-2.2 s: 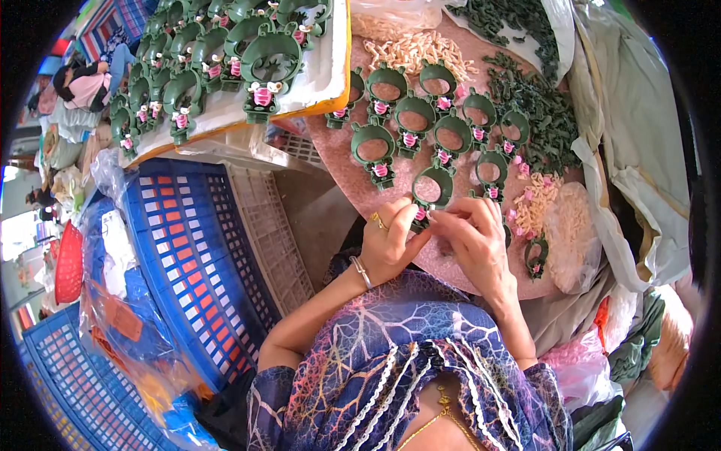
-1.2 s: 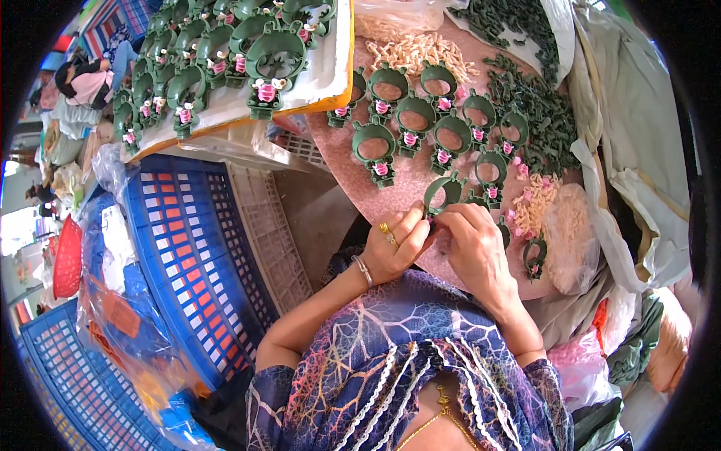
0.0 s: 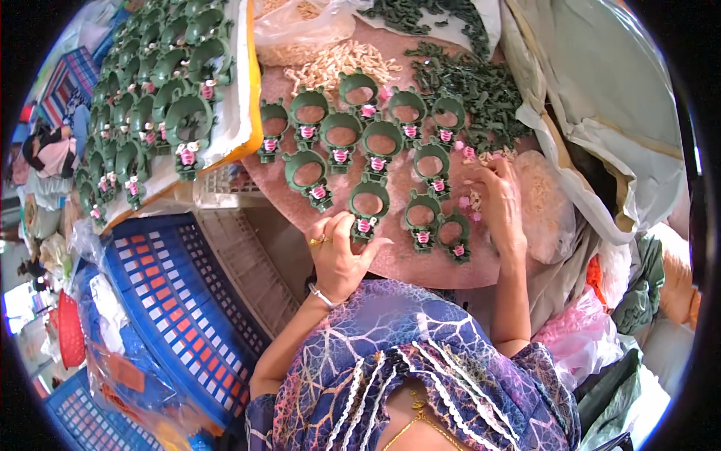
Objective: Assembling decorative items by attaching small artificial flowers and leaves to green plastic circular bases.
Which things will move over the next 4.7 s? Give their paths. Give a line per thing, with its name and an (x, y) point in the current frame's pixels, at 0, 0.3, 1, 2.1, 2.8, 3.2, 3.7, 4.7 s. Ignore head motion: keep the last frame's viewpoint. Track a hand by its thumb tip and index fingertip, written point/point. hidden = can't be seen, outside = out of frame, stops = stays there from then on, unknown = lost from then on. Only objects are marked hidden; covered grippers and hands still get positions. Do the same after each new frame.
left hand: (386, 242)/(353, 214) (390, 246)/(356, 216) (415, 265)/(426, 257) (403, 257)/(412, 245) (405, 250)/(408, 238) (396, 257)/(397, 241) (417, 262)/(403, 237) (436, 263)/(440, 251)
right hand: (481, 186)/(474, 173) (468, 188)/(461, 180) (437, 238)/(440, 231) (438, 230)/(437, 218) (423, 229)/(441, 214) (434, 223)/(437, 216) (471, 163)/(474, 155) (469, 253)/(466, 247)

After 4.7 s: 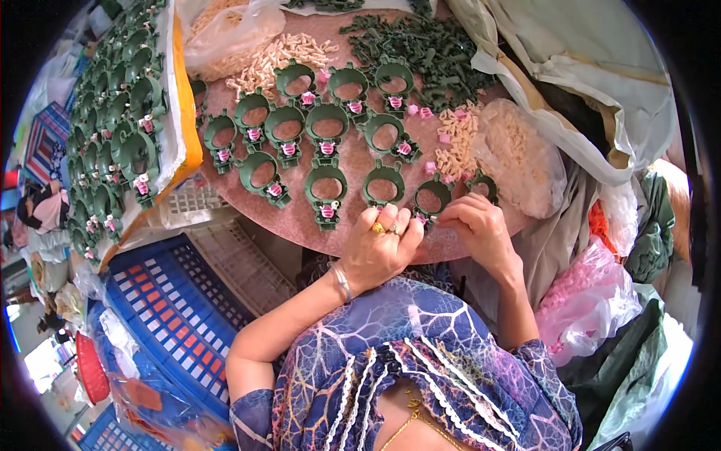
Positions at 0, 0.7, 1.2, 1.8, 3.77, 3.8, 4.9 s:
left hand: (414, 238)/(415, 225) (412, 223)/(417, 210) (415, 233)/(420, 224) (410, 231)/(409, 228) (362, 135)/(364, 132) (362, 132)/(364, 130) (370, 135)/(368, 134)
right hand: (450, 222)/(445, 216) (440, 223)/(437, 217) (450, 217)/(444, 208) (446, 217)/(437, 210) (408, 137)/(398, 129) (403, 136)/(393, 129) (422, 142)/(418, 134)

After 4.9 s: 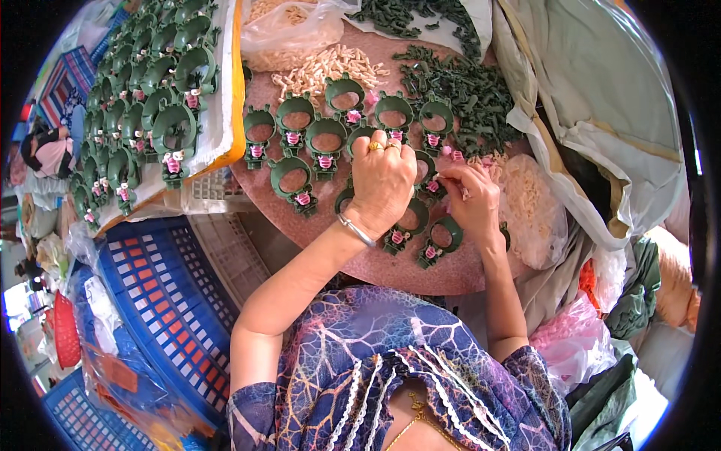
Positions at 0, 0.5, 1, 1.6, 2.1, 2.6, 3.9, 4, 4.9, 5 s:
left hand: (402, 164)/(400, 162) (403, 167)/(401, 166) (403, 161)/(404, 156) (330, 228)/(335, 219) (291, 235)/(292, 227) (292, 235)/(291, 227) (288, 235)/(285, 228) (286, 235)/(285, 227) (297, 235)/(296, 228) (297, 235)/(296, 229)
right hand: (446, 180)/(446, 172) (445, 182)/(443, 176) (491, 165)/(492, 156) (471, 167)/(477, 159) (466, 144)/(459, 134) (461, 139)/(451, 131) (486, 145)/(470, 130) (494, 153)/(487, 144) (435, 135)/(430, 125) (430, 136)/(417, 126)

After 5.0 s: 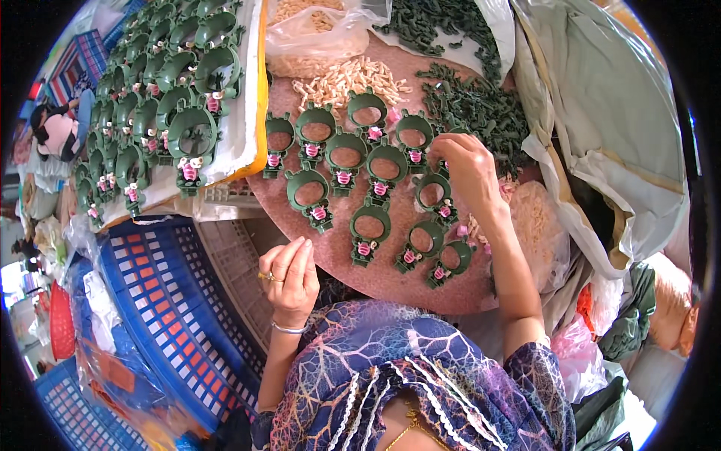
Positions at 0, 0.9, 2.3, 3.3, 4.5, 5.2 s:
left hand: (308, 248)/(308, 242) (307, 248)/(305, 241) (310, 249)/(309, 243) (308, 248)/(307, 242) (307, 248)/(304, 242) (293, 250)/(291, 245)
right hand: (446, 158)/(435, 146) (420, 150)/(419, 145) (414, 191)/(397, 180) (481, 196)/(484, 193) (372, 172)/(356, 164) (420, 177)/(412, 167)

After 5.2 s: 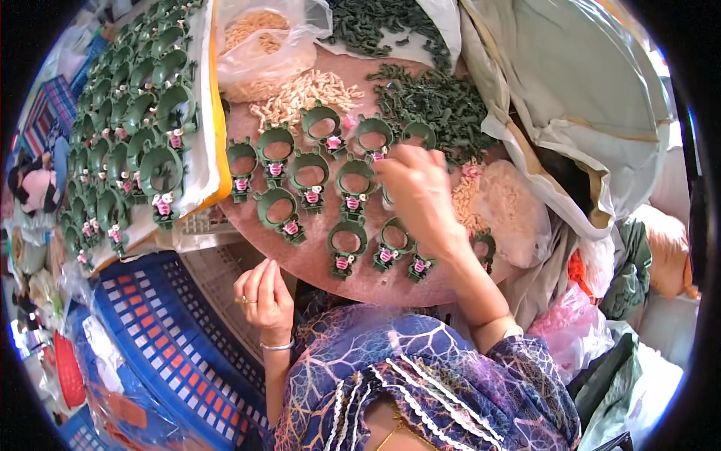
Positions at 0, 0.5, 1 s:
left hand: (275, 266)/(273, 261) (291, 261)/(288, 255) (292, 262)/(289, 254)
right hand: (387, 176)/(377, 168) (469, 185)/(468, 180) (376, 122)/(373, 125)

